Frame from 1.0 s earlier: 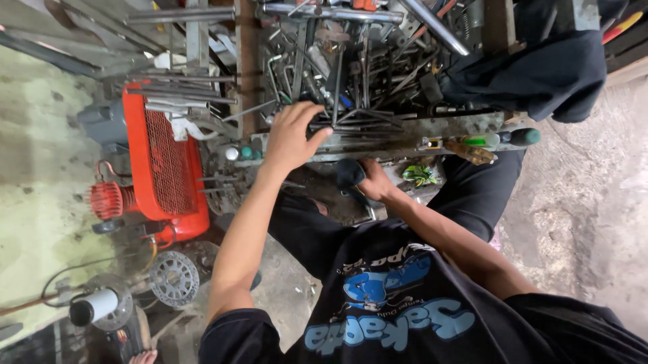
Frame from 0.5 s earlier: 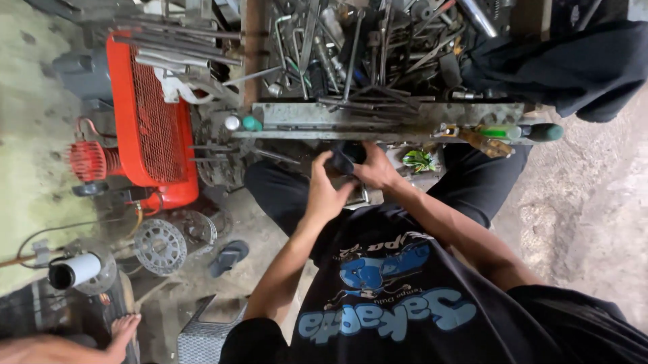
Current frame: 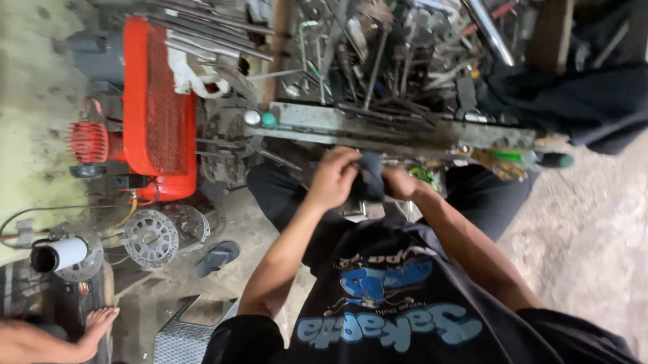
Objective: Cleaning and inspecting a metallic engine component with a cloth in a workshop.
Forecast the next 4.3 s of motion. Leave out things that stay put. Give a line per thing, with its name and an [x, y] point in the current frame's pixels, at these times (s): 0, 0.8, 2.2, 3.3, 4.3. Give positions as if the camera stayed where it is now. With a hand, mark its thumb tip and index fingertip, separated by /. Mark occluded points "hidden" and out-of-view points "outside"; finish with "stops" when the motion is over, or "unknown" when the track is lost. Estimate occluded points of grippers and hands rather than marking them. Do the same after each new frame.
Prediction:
dark cloth work glove: [370, 177] [379, 184] [345, 181] [333, 190] [336, 191]
left hand: [355, 167]/[360, 157] [342, 222]/[337, 217] [334, 216]/[333, 209] [228, 208]/[213, 203] [228, 200]/[220, 200]
right hand: [375, 164]/[360, 170] [384, 192]/[377, 194] [399, 255]/[396, 240] [307, 204]/[310, 192] [311, 202]/[308, 190]

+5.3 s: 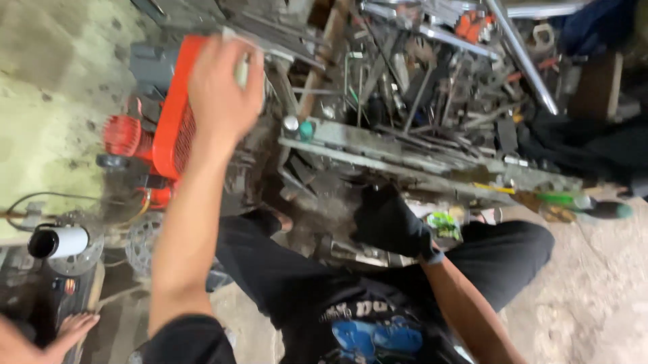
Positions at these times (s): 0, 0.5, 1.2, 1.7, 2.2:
dark cloth work glove: [391, 222] [411, 236] [396, 240] [413, 240] [411, 246]
right hand: [361, 225]/[363, 212] [380, 246]/[389, 231] [365, 250]/[372, 236] [376, 258]/[388, 253] [376, 245]/[388, 240]

